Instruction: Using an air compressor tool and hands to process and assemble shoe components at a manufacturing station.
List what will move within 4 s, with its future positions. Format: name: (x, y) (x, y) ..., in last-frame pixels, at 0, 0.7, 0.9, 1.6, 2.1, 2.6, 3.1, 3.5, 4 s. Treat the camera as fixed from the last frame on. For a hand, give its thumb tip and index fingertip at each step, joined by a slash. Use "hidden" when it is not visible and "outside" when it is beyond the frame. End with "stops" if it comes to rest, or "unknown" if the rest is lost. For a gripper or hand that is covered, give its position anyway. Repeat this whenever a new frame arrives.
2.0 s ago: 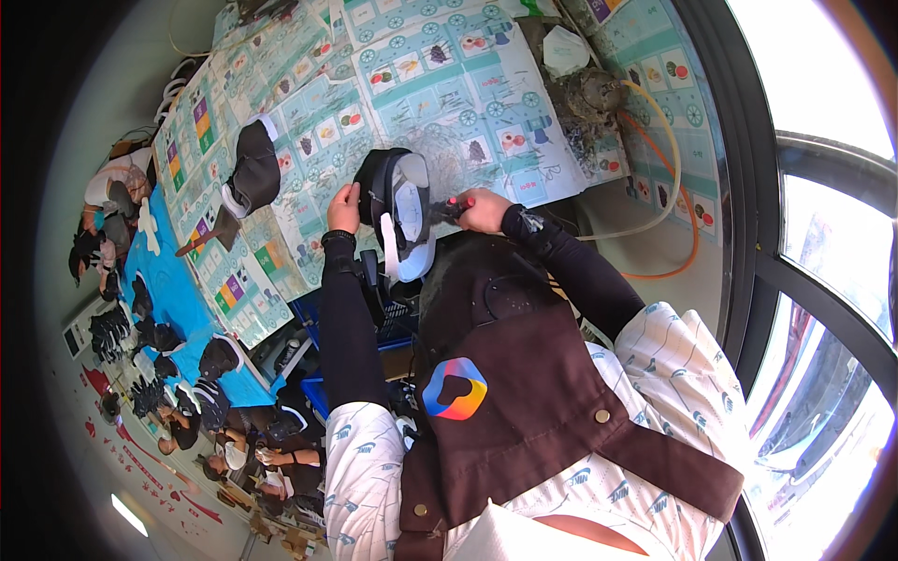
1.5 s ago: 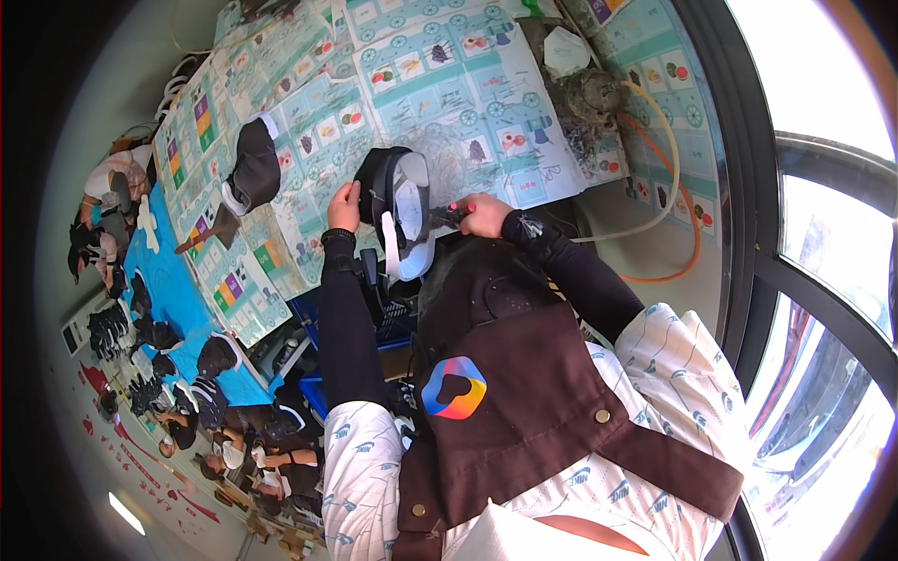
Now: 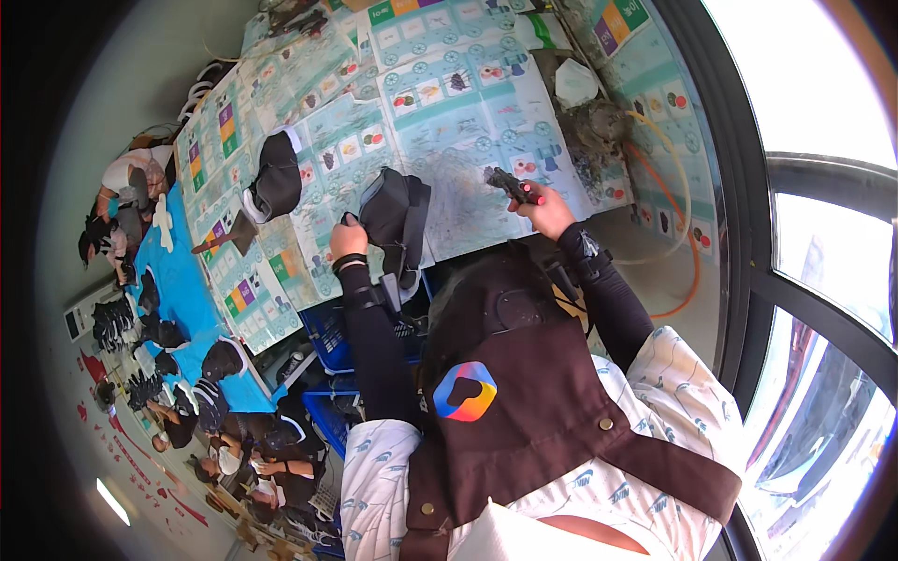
black shoe upper with gray lining: (393, 222) (398, 192) (400, 189) (397, 189) (391, 196) (342, 176) (382, 174) (382, 188) (385, 198)
pneumatic spray gun with red knob: (514, 187) (521, 178) (498, 198) (492, 211) (489, 220) (510, 189) (468, 184) (471, 196) (475, 197)
left hand: (350, 211)/(348, 226) (436, 167)/(438, 159) (435, 160)/(436, 154) (434, 160)/(435, 153) (433, 166)/(432, 159) (355, 165)/(352, 151) (429, 154)/(425, 150) (415, 172)/(411, 167) (416, 193)/(408, 184)
right hand: (517, 205)/(516, 195) (529, 198)/(525, 192) (503, 212)/(496, 200) unknown

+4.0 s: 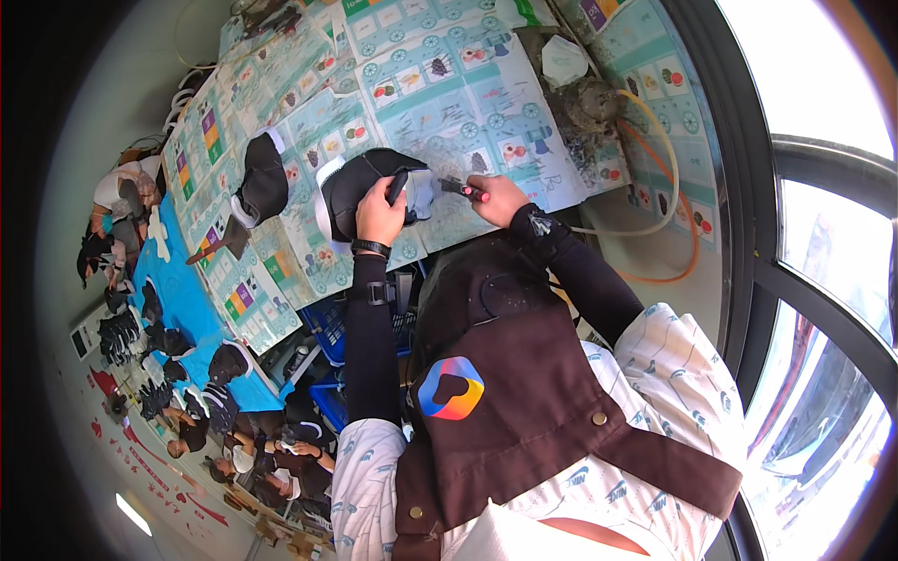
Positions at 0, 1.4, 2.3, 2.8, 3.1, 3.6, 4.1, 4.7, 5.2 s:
black shoe upper with gray lining: (370, 194) (380, 218) (384, 217) (383, 207) (372, 202) (374, 195) (380, 180) (382, 171) (380, 173)
pneumatic spray gun with red knob: (462, 188) (460, 206) (526, 143) (540, 159) (540, 159) (540, 159) (526, 137) (478, 173) (489, 179)
left hand: (402, 187)/(394, 177) (417, 228)/(403, 221) (325, 237)/(325, 225) (321, 239)/(318, 219) (313, 238)/(312, 219) (312, 226)/(318, 214) (330, 195)/(335, 193) (338, 184)/(343, 182) (334, 186)/(340, 184)
right hand: (476, 195)/(470, 188) (474, 209)/(469, 206) (528, 159)/(535, 139) (430, 166)/(432, 175) (428, 153)/(432, 154) (499, 168)/(501, 139) (532, 154)/(536, 135) (483, 193)/(474, 181) (503, 190)/(495, 179)

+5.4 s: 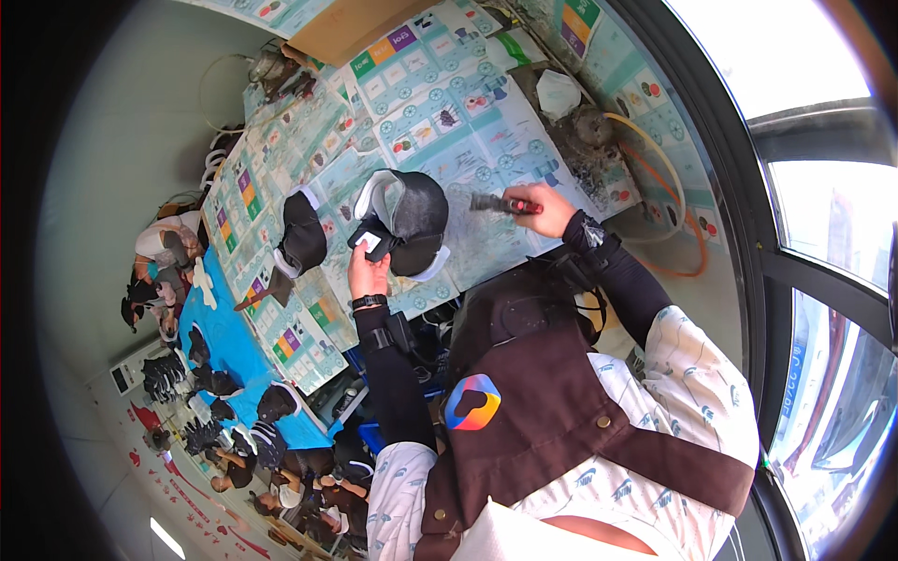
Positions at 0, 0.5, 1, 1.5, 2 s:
pneumatic spray gun with red knob: (505, 205) (502, 203) (510, 220) (496, 231) (487, 224)
left hand: (361, 238)/(366, 236) (351, 238)/(356, 231) (346, 235)/(351, 227) (352, 221)/(353, 210) (368, 221)/(369, 209)
right hand: (521, 215)/(513, 204) (513, 214)/(503, 203) (526, 223)/(514, 215) (517, 231)/(501, 225) (511, 221)/(492, 216)

